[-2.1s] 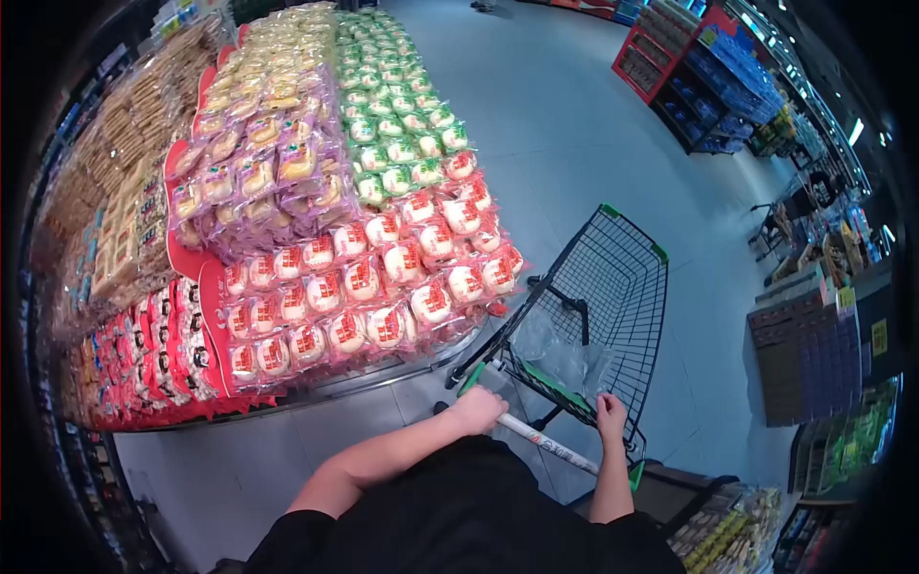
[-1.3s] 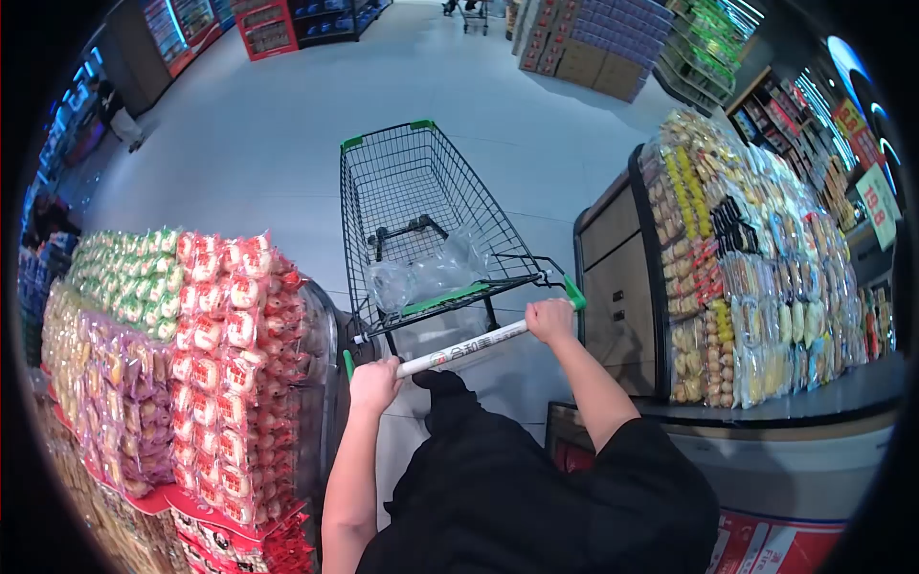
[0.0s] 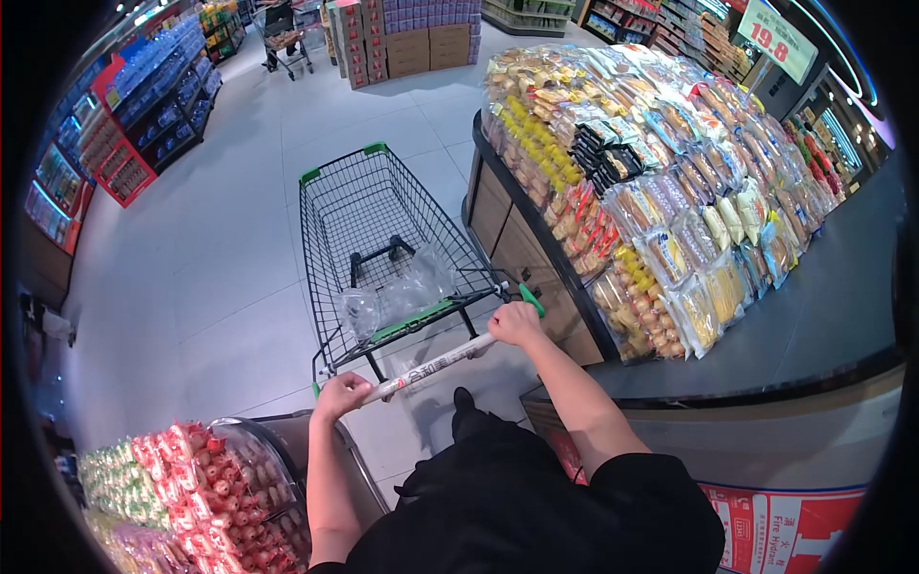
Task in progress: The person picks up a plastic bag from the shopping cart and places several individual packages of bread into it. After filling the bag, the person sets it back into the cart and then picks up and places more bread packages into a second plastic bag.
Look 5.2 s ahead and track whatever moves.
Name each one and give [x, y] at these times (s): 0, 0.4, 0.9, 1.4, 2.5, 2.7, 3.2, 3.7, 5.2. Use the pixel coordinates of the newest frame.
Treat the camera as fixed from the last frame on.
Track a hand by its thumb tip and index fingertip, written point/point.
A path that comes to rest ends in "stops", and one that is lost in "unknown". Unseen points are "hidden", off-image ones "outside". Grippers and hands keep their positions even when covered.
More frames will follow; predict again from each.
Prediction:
black wire shopping cart with green trim: [391, 261] [396, 231] [402, 214] [399, 184] [400, 158] [406, 152] [402, 146] [408, 142] [404, 149]
clear plastic bag: [402, 297] [402, 297] [402, 297] [402, 297] [402, 297] [402, 297] [402, 297] [410, 176] [467, 95]
left hand: [371, 384]/[365, 390] [367, 324]/[359, 337] [362, 291]/[353, 300] [351, 243]/[344, 250] [373, 187]/[369, 188] [410, 165]/[408, 167] [431, 188]/[430, 181] [408, 176]/[402, 176] [440, 102]/[449, 79]
right hand: [492, 320]/[501, 324] [496, 282]/[504, 286] [492, 261]/[500, 267] [476, 221]/[485, 228] [458, 191]/[468, 201] [458, 179]/[470, 191] [458, 164]/[472, 177] [461, 161]/[473, 173] [541, 65]/[547, 60]

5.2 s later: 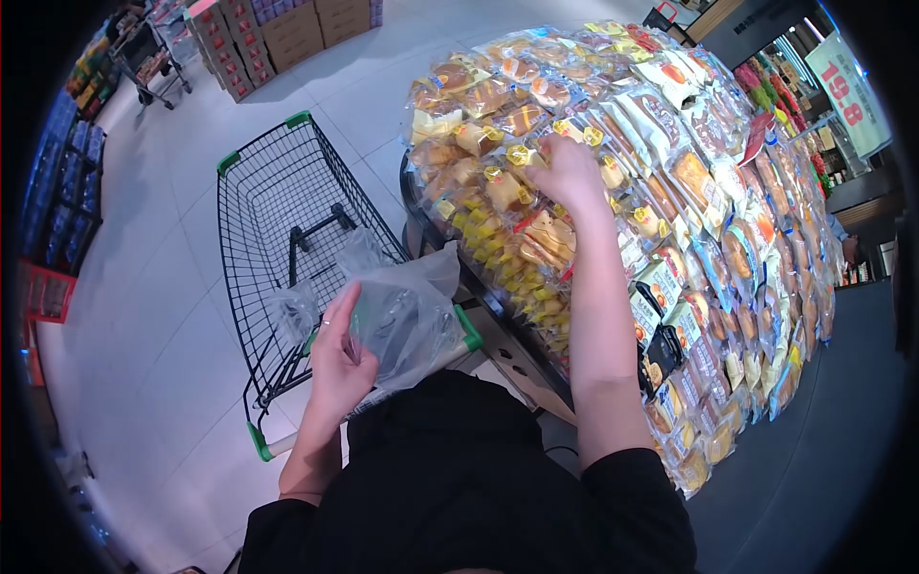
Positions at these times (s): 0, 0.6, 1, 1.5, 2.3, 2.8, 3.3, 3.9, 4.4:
clear plastic bag: [405, 316] [388, 337] [397, 365] [381, 341] [420, 369] [434, 403] [438, 393] [446, 407] [449, 420]
wrapped bread with yellow label: [549, 152] [498, 267] [388, 339] hidden hidden hidden hidden hidden hidden
wrapped bread with yellow label: hidden [503, 194] [503, 194] [495, 191] [501, 171] [440, 406] [421, 398] [425, 404] hidden
wrapped bread with yellow label: hidden hidden hidden hidden hidden [559, 177] [559, 177] [550, 143] [459, 406]
left hand: [360, 350]/[357, 285] [366, 361]/[353, 292] [378, 404]/[356, 330] [348, 367]/[322, 326] [402, 416]/[378, 379] [422, 440]/[382, 398] [420, 434]/[386, 388] [426, 441]/[392, 392] [434, 452]/[391, 397]
right hand: [536, 160]/[546, 140] [493, 312]/[472, 234] [390, 373]/[378, 340] [485, 202]/[505, 175] [497, 198]/[519, 172] [455, 428]/[424, 406] [481, 318]/[468, 285] [551, 163]/[570, 145] [480, 427]/[433, 410]

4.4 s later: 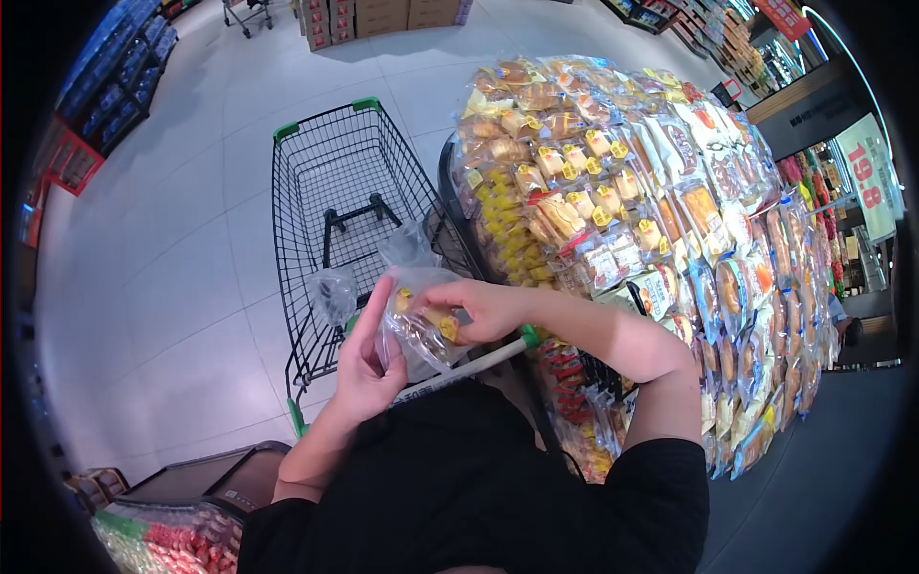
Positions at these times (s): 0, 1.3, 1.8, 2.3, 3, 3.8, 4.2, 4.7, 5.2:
wrapped bread with yellow label: [435, 326] [405, 313] hidden hidden hidden hidden hidden hidden hidden
wrapped bread with yellow label: hidden [490, 216] [412, 317] [399, 324] [399, 317] [410, 321] stops
left hand: [397, 349]/[380, 276] [397, 361]/[381, 288] [398, 380]/[380, 302] [392, 385]/[371, 309] [391, 379]/[369, 305] [399, 379]/[384, 303] stops
right hand: [448, 348]/[410, 317] [510, 239]/[478, 193] [424, 329]/[411, 294] [544, 164]/[564, 153] [555, 158]/[566, 155] [629, 183]/[635, 180] [572, 211]/[589, 192] [551, 234]/[569, 188] [549, 232]/[564, 198]

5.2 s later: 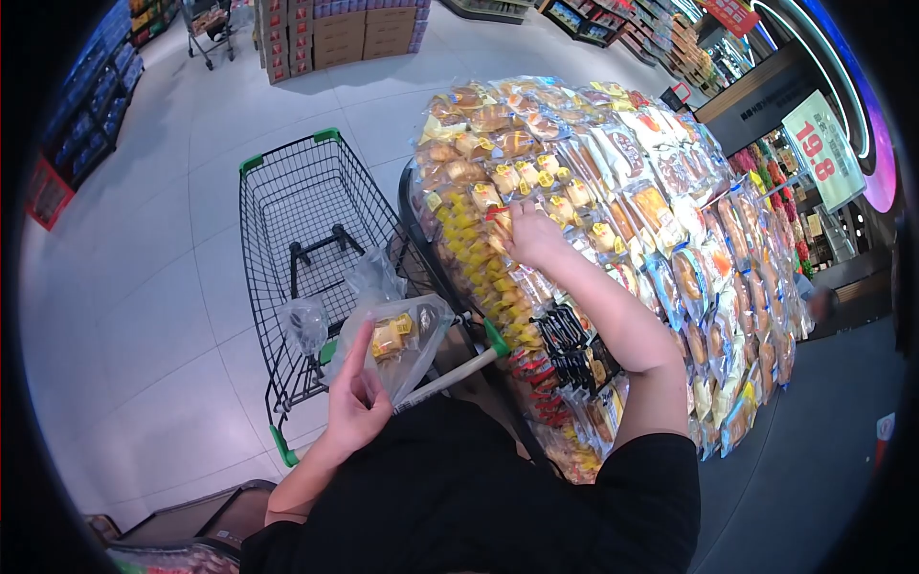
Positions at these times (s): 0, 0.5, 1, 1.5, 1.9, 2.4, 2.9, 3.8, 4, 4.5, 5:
clear plastic bag: [401, 343] [400, 341] [399, 342] [401, 342] [409, 346] [399, 355] [393, 357] [404, 347] [402, 345] [418, 350] [411, 355]
wrapped bread with yellow label: [580, 194] [575, 197] [570, 201] [568, 191] [450, 335] [394, 347] [385, 351] [384, 347] [383, 344] hidden hidden
wrapped bread with yellow label: hidden hidden hidden hidden [568, 212] [568, 212] [568, 212] [561, 203] [551, 179] [403, 344] [394, 354]
wrapped bread with yellow label: hidden hidden hidden hidden [585, 195] [585, 195] [585, 195] [585, 195] [585, 195] [585, 195] [564, 182]
left hand: [383, 394]/[362, 322] [382, 395]/[362, 323] [383, 394]/[362, 321] [383, 393]/[362, 321] [392, 390]/[375, 315] [384, 392]/[368, 316] [382, 391]/[372, 315] [363, 372]/[346, 313] [365, 381]/[340, 307] [387, 384]/[363, 309] [375, 394]/[352, 317]
right hand: [507, 243]/[519, 210] [537, 201]/[556, 199] [552, 232]/[561, 218] [588, 198]/[590, 194] [468, 313]/[465, 308] [426, 362]/[413, 339] [421, 358]/[412, 343] [556, 204]/[570, 190] [549, 188]/[548, 169] [411, 354]/[397, 328] [560, 185]/[575, 169]

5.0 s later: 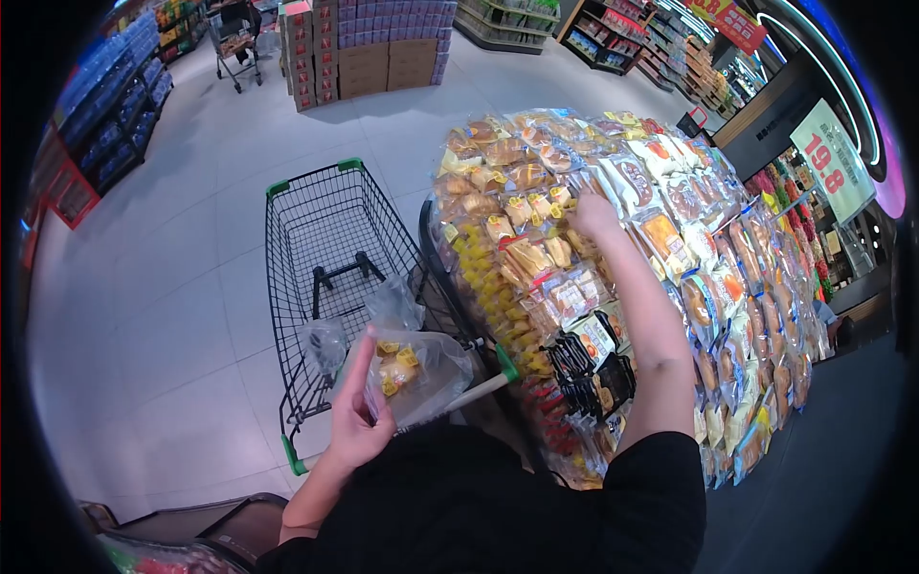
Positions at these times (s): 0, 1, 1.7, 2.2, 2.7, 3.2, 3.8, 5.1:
clear plastic bag: [416, 373] [408, 367] [397, 367] [389, 370] [387, 371] [390, 375] stops
wrapped bread with yellow label: [573, 212] [389, 355] [371, 359] [377, 377] [380, 376] stops
wrapped bread with yellow label: [614, 266] [614, 266] [614, 266] [614, 266] [614, 266] [614, 266] [615, 265] [626, 221]
left hand: [382, 407]/[364, 335] [388, 396]/[368, 327] [372, 398]/[349, 331] [370, 400]/[355, 336] [368, 403]/[358, 343] [371, 395]/[358, 335] [362, 403]/[350, 337] [363, 401]/[349, 337]
right hand: [570, 216]/[585, 200] [385, 373]/[378, 338] [367, 371]/[367, 326] [375, 406]/[372, 346] [372, 402]/[374, 353] [403, 410]/[397, 369] [617, 263]/[630, 253] [624, 236]/[635, 201]

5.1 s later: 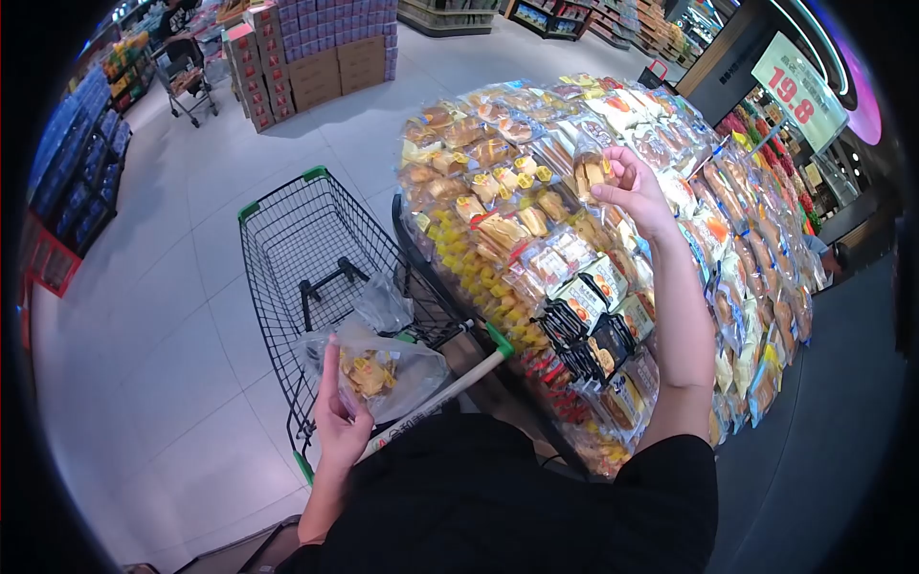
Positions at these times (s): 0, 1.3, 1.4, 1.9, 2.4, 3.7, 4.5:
black wire shopping cart with green trim: [335, 298] [336, 300] [337, 298] [335, 287] [335, 278] [328, 267] [325, 261]
clear plastic bag: [388, 376] [378, 335] [374, 324] [370, 307] [373, 305] [349, 314] [349, 314]
crumpled clear plastic bag: [312, 353] [312, 353] [312, 353] [312, 353] [312, 353] [317, 335] [324, 344]
wrapped bread with yellow label: [592, 177] [383, 331] [377, 318] [373, 304] [369, 302] [341, 302] [341, 302]
left hand: [358, 403]/[332, 342] [345, 345]/[330, 300] [338, 321]/[331, 287] [345, 289]/[348, 282] [351, 286]/[350, 281] [328, 370]/[329, 368] [329, 381]/[326, 383]
right hand: [591, 192]/[597, 156] [422, 370]/[426, 361] [437, 373]/[441, 372] [439, 379]/[451, 383] stops

